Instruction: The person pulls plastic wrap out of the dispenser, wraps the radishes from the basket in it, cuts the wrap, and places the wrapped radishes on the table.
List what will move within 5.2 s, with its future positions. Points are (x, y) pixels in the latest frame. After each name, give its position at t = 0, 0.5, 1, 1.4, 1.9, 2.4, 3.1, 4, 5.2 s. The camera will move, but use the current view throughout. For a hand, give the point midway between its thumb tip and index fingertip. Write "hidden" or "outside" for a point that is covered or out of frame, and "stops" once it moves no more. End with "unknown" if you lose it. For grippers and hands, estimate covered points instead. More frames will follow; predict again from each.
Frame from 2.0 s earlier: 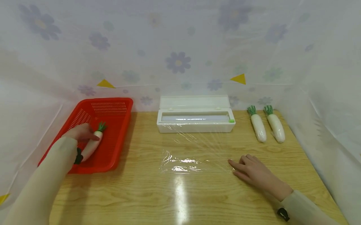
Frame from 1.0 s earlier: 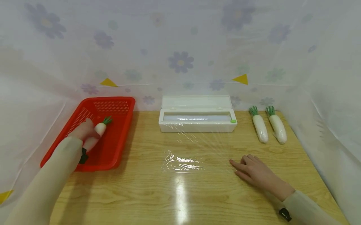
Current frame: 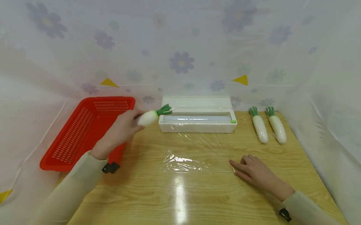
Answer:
white radish with green top: (148, 118) (193, 149) (204, 153) (202, 154) (202, 154) (201, 154) (201, 154) (201, 151) (200, 150)
clear plastic wrap sheet: (197, 154) (197, 154) (197, 154) (197, 154) (197, 154) (198, 161) (199, 149) (200, 144) (199, 143)
left hand: (147, 122) (190, 149) (203, 153) (202, 154) (201, 153) (182, 165) (178, 173) (174, 148) (192, 150)
right hand: (234, 167) (234, 167) (235, 167) (234, 166) (234, 169) (235, 175) (234, 165) (234, 153) (210, 153)

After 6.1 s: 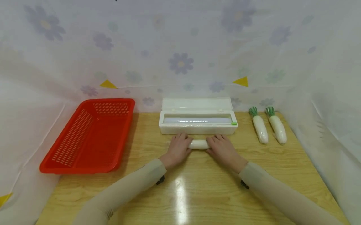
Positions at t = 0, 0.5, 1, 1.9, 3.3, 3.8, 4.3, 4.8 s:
left hand: (194, 145) (194, 141) (194, 140) (192, 139) (208, 134) (229, 125) (236, 122) (234, 123)
right hand: (208, 146) (207, 142) (209, 140) (210, 139) (233, 122) stops

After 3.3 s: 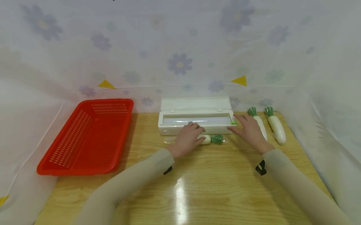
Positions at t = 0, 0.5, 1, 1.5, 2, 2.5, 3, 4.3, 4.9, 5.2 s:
green sliding cutter tab: (233, 122) (233, 122) (234, 122) (233, 122) (230, 123) (214, 123) (192, 123) (170, 124) (165, 124) (162, 124)
left hand: (207, 135) (228, 126) (235, 122) (233, 123) (230, 124) (215, 124) (192, 124) (172, 125) (166, 125) (162, 125)

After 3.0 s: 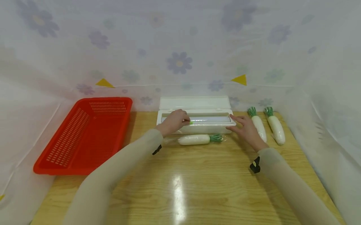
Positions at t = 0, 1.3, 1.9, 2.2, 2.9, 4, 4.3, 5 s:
white radish with green top: (199, 139) (199, 139) (199, 139) (199, 139) (199, 139) (199, 142) (198, 146) (197, 160)
clear plastic wrap sheet: (196, 137) (196, 137) (196, 137) (196, 137) (196, 137) (196, 139) (196, 142) (195, 153)
green sliding cutter tab: (191, 122) (169, 124) (164, 123) (160, 123) stops
left hand: (191, 124) (170, 124) (165, 124) (161, 124) unknown
right hand: (231, 121) (231, 121) (231, 121) (231, 121) (232, 123) (206, 142) (207, 145) (206, 157)

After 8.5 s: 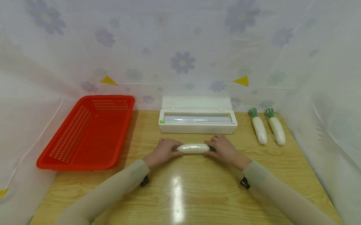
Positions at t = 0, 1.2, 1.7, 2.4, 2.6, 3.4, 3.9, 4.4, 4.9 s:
left hand: (185, 151) (173, 152) (177, 148) (182, 146) (183, 147) (188, 148) (192, 145) (186, 146) (186, 146)

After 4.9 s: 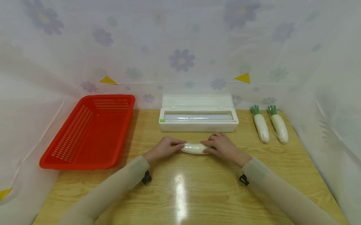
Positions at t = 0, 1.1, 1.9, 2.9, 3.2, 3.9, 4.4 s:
white radish with green top: (198, 149) (202, 149) (202, 149) (202, 148) (202, 147) (202, 151) (203, 156)
clear plastic wrap sheet: (195, 148) (199, 149) (199, 149) (199, 148) (199, 147) (199, 152) (201, 157)
left hand: (187, 145) (191, 145) (192, 145) (191, 147) (190, 146) (191, 154) (192, 164)
right hand: (204, 148) (220, 141) (227, 145) (222, 146) (221, 148) (224, 147) (224, 142)

